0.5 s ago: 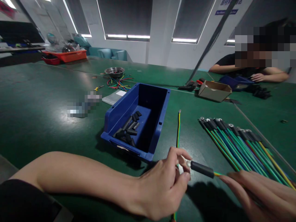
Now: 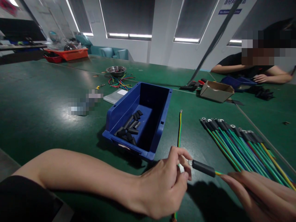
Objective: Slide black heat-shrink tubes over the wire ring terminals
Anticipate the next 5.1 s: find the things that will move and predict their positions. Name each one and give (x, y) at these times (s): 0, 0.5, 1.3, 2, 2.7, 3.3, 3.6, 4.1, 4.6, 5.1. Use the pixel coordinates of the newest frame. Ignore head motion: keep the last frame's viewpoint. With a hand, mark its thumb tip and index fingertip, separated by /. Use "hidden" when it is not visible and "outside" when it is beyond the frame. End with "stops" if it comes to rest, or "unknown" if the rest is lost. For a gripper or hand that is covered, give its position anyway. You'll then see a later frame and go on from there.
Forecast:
green-yellow wire with ring terminals: hidden (275, 195) (285, 200) hidden (277, 193) (271, 189) (268, 190) (269, 191) (270, 193) (275, 189)
black heat-shrink tube: hidden (205, 169) (210, 171) (211, 170) (205, 170) (207, 170) (206, 170) (208, 170) (208, 170) (210, 169)
left hand: (185, 176)/(190, 161) (188, 166)/(194, 163) (186, 164)/(194, 164) (198, 181)/(194, 162) (193, 170)/(195, 164) (193, 171)/(194, 167) (194, 170)/(195, 167) (194, 170)/(194, 166) (194, 170)/(194, 167) (197, 179)/(197, 165)

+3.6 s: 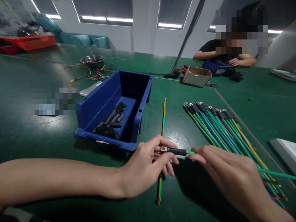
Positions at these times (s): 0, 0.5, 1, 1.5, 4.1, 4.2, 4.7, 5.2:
green-yellow wire with ring terminals: (229, 161) (230, 162) (231, 163) (235, 159) (226, 132) stops
black heat-shrink tube: (177, 152) (178, 151) (179, 151) (181, 149) (206, 105) stops
left hand: (174, 153)/(175, 149) (174, 152)/(175, 149) (174, 153)/(174, 150) (176, 160)/(176, 147) (166, 165)/(177, 175) (168, 165)/(177, 177) (175, 194)/(178, 194) unknown
right hand: (195, 158)/(199, 164) (193, 160)/(202, 170) (195, 158)/(197, 163) (195, 154)/(195, 155) (220, 140)/(217, 125) (219, 142)/(217, 126) (200, 149)/(195, 134) (168, 207)/(164, 191)

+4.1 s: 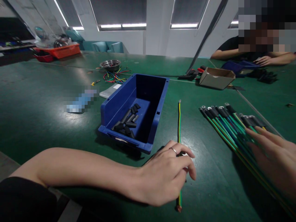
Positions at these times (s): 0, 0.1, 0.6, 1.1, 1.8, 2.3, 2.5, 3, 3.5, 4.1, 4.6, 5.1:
green-yellow wire with ring terminals: (179, 148) (179, 148) (179, 148) (179, 148) (179, 148) (179, 148) (179, 148) (180, 149) (180, 147) (189, 141) (191, 141) (192, 143)
left hand: (183, 170)/(195, 182) (186, 170)/(195, 184) (194, 201)/(197, 202) unknown
right hand: (247, 151)/(242, 133) (245, 152)/(242, 134) (223, 158)/(215, 140) (189, 213)/(181, 196) (177, 216)/(182, 206) (181, 213)/(184, 209) (177, 209)/(186, 212) (176, 198)/(184, 207) (184, 194)/(188, 206) (199, 168)/(191, 146) (197, 166)/(190, 147) (192, 166)/(189, 145)

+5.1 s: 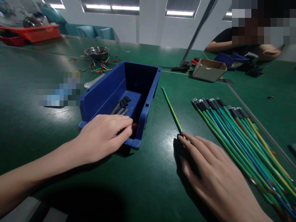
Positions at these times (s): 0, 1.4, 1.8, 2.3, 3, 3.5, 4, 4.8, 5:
green-yellow wire with ring terminals: (182, 136) (184, 138) (185, 139) (187, 141) (190, 144) (191, 146) (193, 147) (195, 150) (196, 151)
right hand: (182, 160)/(179, 138) (181, 162)/(180, 138) (192, 160)/(180, 139) (192, 160)/(180, 139) (185, 157)/(179, 135) (180, 157)/(179, 135) stops

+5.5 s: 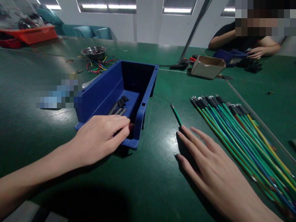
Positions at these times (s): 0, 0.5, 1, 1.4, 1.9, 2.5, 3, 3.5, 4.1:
green-yellow wire with ring terminals: (197, 152) (198, 154) (199, 157) (201, 158) (204, 161) (205, 163) (206, 165) (208, 168) (210, 171)

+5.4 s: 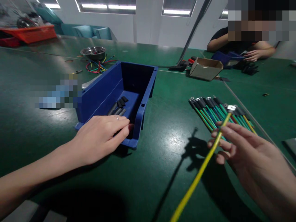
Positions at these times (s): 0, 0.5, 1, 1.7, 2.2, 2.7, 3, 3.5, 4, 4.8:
green-yellow wire with ring terminals: hidden hidden (232, 160) (231, 163) (234, 162) (231, 160) (229, 160) (228, 160) (235, 160) (248, 163)
left hand: (129, 127)/(122, 138) (128, 125)/(124, 135) (128, 127)/(123, 138) (128, 132)/(130, 133) (123, 131)/(132, 128) (126, 135)/(127, 134) (124, 142)/(127, 138) (125, 145)/(130, 139) (120, 146)/(130, 140) (197, 187)/(197, 175)

